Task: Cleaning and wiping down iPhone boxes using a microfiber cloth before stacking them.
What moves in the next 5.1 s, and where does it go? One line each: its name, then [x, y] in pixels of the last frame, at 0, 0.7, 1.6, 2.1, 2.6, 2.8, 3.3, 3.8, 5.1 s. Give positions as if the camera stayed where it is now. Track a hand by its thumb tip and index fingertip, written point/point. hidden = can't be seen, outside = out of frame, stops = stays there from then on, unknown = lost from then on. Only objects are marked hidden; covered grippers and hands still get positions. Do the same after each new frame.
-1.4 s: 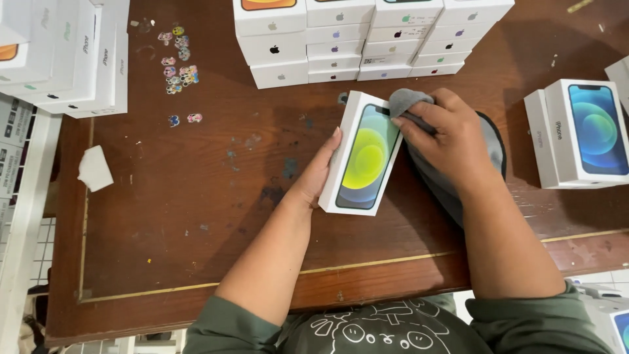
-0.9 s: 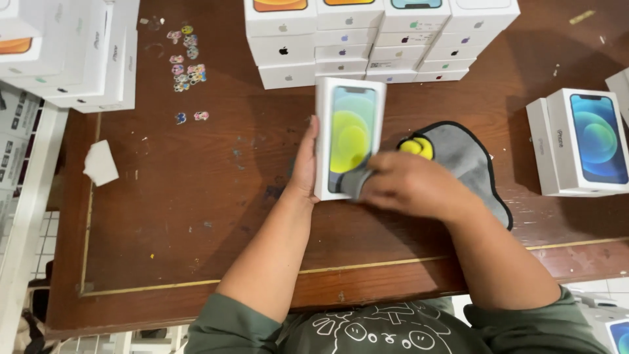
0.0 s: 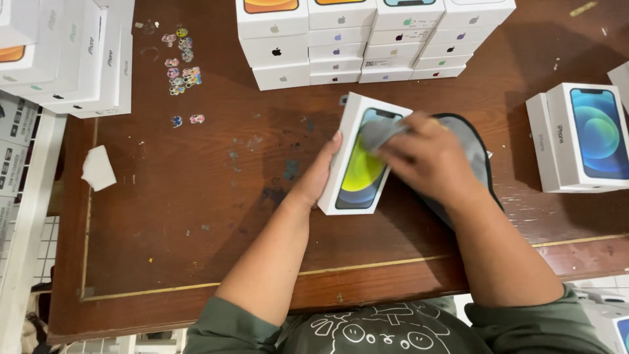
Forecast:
white iPhone box with green phone picture: [364, 155] [368, 161] [361, 154] [361, 157] [339, 137] [367, 161] [356, 146] [363, 155] [356, 147]
gray microfiber cloth: [452, 157] [446, 159] [457, 155] [443, 163] [441, 157] [440, 162] [441, 158] [432, 165] [436, 160]
left hand: [345, 129]/[371, 143] [362, 140]/[385, 151] [338, 124]/[373, 135] [338, 130]/[369, 139] [309, 112]/[349, 115] [353, 136]/[379, 143] [329, 115]/[369, 122] [354, 148]/[365, 149] [341, 125]/[337, 107]
right hand: [379, 154]/[385, 146] [381, 148]/[393, 144] [385, 140]/[392, 131] [395, 132]/[408, 123] [365, 189]/[361, 182] [392, 123]/[399, 120] [359, 182]/[362, 177] [397, 117]/[407, 114] [375, 183]/[381, 175]

